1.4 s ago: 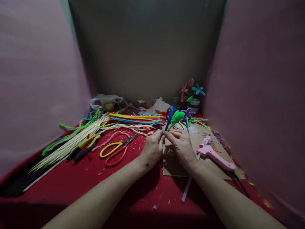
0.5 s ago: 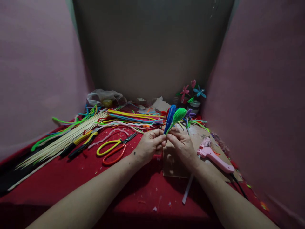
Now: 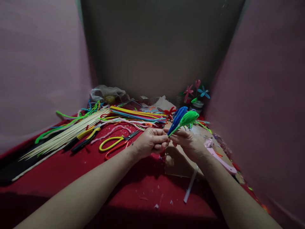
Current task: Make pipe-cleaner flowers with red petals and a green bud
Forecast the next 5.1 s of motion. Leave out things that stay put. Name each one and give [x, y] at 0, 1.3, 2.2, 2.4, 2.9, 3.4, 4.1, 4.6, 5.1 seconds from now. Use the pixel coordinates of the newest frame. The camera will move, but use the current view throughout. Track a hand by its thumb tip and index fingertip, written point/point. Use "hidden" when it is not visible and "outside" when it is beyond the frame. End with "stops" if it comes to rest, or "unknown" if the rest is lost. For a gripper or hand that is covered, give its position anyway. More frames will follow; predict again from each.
green pipe-cleaner flower with blue leaf: [177, 125] [179, 123] [182, 125] [183, 125] [181, 125] [184, 126] [177, 121] [179, 124] [177, 123]
left hand: [171, 138]/[169, 140] [171, 134]/[168, 141] [171, 138]/[170, 144] [170, 135]/[170, 138] [164, 136]/[168, 138] [173, 139]/[173, 145] [172, 135]/[171, 144] [171, 139]/[173, 146] [165, 137]/[168, 142]

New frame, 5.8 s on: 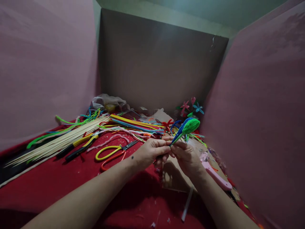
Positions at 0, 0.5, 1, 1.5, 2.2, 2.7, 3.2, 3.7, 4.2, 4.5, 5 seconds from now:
green pipe-cleaner flower with blue leaf: [180, 135] [168, 138] [172, 137] [175, 137] [180, 134] [182, 137] [182, 135] [177, 133] [179, 134] [178, 134] [176, 135]
left hand: [172, 148]/[173, 156] [167, 142]/[168, 138] [153, 132]/[151, 135] [167, 149]/[166, 148] [172, 146]/[166, 152] [172, 152]/[172, 158] [172, 150]/[173, 143] [168, 146]/[169, 152] [173, 148]/[175, 151] [167, 138]/[166, 135] [183, 130]/[185, 125]
right hand: [171, 147]/[168, 141] [161, 153]/[158, 150] [167, 148]/[163, 145] [169, 143]/[166, 143] [171, 144]/[168, 140] [174, 148]/[167, 143] [173, 143]/[169, 141] [168, 145]/[164, 141] [170, 146]/[168, 142] [169, 146]/[167, 144] [167, 149]/[162, 149]

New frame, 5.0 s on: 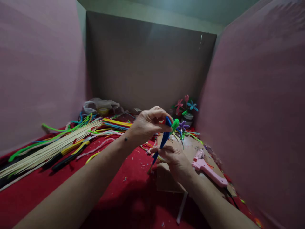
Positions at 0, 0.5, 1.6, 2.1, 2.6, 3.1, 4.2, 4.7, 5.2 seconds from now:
green pipe-cleaner flower with blue leaf: [166, 135] [167, 137] [171, 133] [177, 133] [175, 130] [176, 130] [175, 132] [178, 132] [175, 134]
left hand: [172, 130]/[174, 124] [170, 136]/[167, 138] [166, 137]/[162, 132] [162, 148]/[165, 148] [167, 143]/[163, 149] [167, 145]/[167, 151] [168, 146]/[167, 151] [164, 140]/[164, 140] [160, 136]/[161, 140]
right hand: [158, 151]/[154, 151] [160, 148]/[158, 146] [165, 143]/[162, 142] [167, 141]/[163, 137] [167, 142]/[162, 137] [167, 142]/[166, 140] [166, 143]/[163, 145] [170, 139]/[165, 139] [165, 145]/[161, 143]

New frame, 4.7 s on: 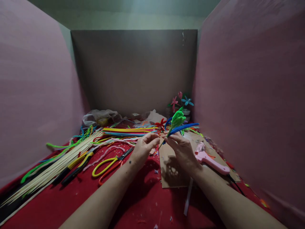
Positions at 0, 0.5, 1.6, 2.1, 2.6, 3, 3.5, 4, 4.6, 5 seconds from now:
green pipe-cleaner flower with blue leaf: [173, 130] [170, 131] [172, 132] [168, 132] [166, 133] stops
left hand: [161, 139]/[162, 140] [157, 136]/[158, 140] [172, 126]/[171, 124] [169, 128]/[167, 126] [169, 130]/[166, 124] [170, 132]/[169, 130] [169, 134]/[167, 131] [168, 133]/[168, 129] [166, 131]/[166, 132] [168, 132]/[168, 128]
right hand: [166, 138]/[161, 138] [163, 144]/[158, 142] stops

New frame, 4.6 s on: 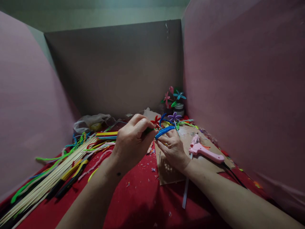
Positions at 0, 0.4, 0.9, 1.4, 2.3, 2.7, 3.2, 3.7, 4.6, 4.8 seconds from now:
green pipe-cleaner flower with blue leaf: [157, 134] [157, 132] [157, 132] [159, 130] [166, 126] [164, 125] [164, 122] [164, 125] stops
left hand: [154, 129]/[154, 130] [156, 130]/[157, 126] [158, 131]/[157, 126] [151, 124]/[150, 120] [157, 140]/[160, 143] [160, 137]/[159, 142] [159, 137]/[160, 140] [158, 140]/[159, 144] [161, 137]/[161, 143] [160, 142]/[161, 142]
right hand: [157, 140]/[152, 141] [157, 140]/[152, 141] [156, 140]/[152, 141] [156, 138]/[153, 142] [159, 135]/[157, 138] [159, 137]/[155, 136] [159, 136]/[156, 133] [159, 137]/[155, 136] [160, 136]/[159, 135] [160, 136]/[159, 134]

